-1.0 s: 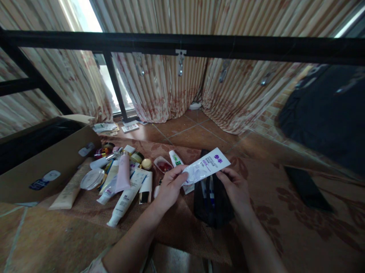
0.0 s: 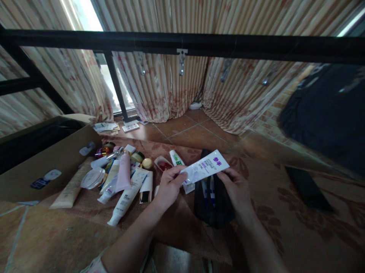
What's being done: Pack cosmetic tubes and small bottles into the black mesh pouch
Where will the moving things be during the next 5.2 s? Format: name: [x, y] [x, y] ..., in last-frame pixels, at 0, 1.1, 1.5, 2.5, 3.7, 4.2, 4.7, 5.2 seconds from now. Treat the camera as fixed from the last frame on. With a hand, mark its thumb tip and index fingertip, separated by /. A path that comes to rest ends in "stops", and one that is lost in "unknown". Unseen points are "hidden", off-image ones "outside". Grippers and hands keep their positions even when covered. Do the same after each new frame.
white tube with purple logo: [203, 168] [198, 164] [193, 161] [180, 168] [180, 170] [179, 171] [181, 171] [182, 175]

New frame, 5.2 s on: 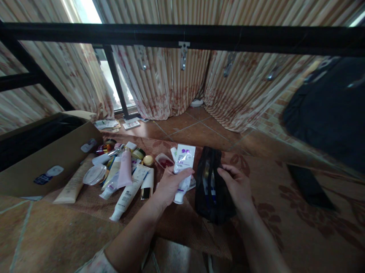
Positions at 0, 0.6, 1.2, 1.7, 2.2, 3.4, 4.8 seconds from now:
white tube with purple logo: [183, 171] [182, 172] [184, 173] [185, 173] [187, 174] [186, 185] [183, 185]
left hand: [193, 170]/[191, 173] [193, 171]/[190, 174] [189, 164]/[191, 170] [190, 166]/[193, 172] [189, 164]/[196, 170] [196, 174]/[195, 174] [195, 174]/[190, 173]

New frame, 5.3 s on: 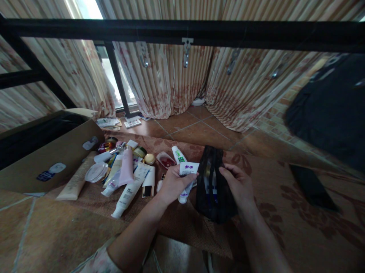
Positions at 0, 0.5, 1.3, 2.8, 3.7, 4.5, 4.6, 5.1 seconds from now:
white tube with purple logo: [188, 180] [189, 179] [191, 177] [181, 163] [197, 158] [195, 157] stops
left hand: [200, 176]/[198, 175] [197, 177]/[195, 179] [193, 183]/[199, 177] [182, 168]/[191, 162] [198, 178]/[203, 166] [194, 170]/[197, 163] stops

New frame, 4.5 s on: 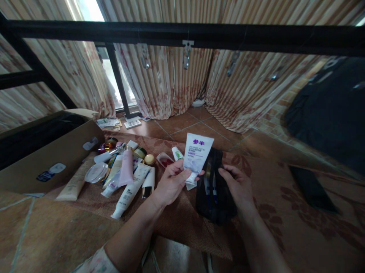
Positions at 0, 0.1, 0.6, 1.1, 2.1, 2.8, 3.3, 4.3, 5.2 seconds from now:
white tube with purple logo: [195, 158] [192, 159] [193, 158] [192, 161] [189, 162] [189, 162] [188, 162] [187, 160] [187, 173]
left hand: [194, 171]/[197, 164] [193, 170]/[196, 163] [193, 169]/[195, 164] [192, 169]/[194, 163] [179, 160]/[196, 162] [183, 162]/[194, 163] [183, 162]/[194, 161] [185, 165]/[185, 170] [178, 158]/[201, 169]

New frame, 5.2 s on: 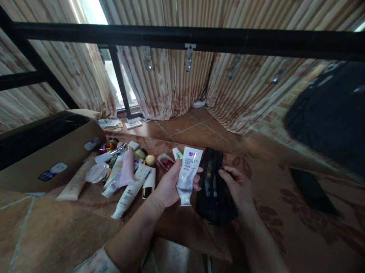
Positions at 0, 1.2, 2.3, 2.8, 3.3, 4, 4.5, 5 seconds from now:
white tube with purple logo: [188, 174] [184, 173] [186, 176] [192, 180] [194, 180] [189, 172] stops
left hand: [179, 159]/[202, 171] [181, 159]/[189, 167] [200, 177]/[193, 175] [197, 180]/[197, 184] [192, 198]/[196, 196] [195, 173]/[194, 175] [190, 168]/[193, 171] [194, 170]/[196, 175]

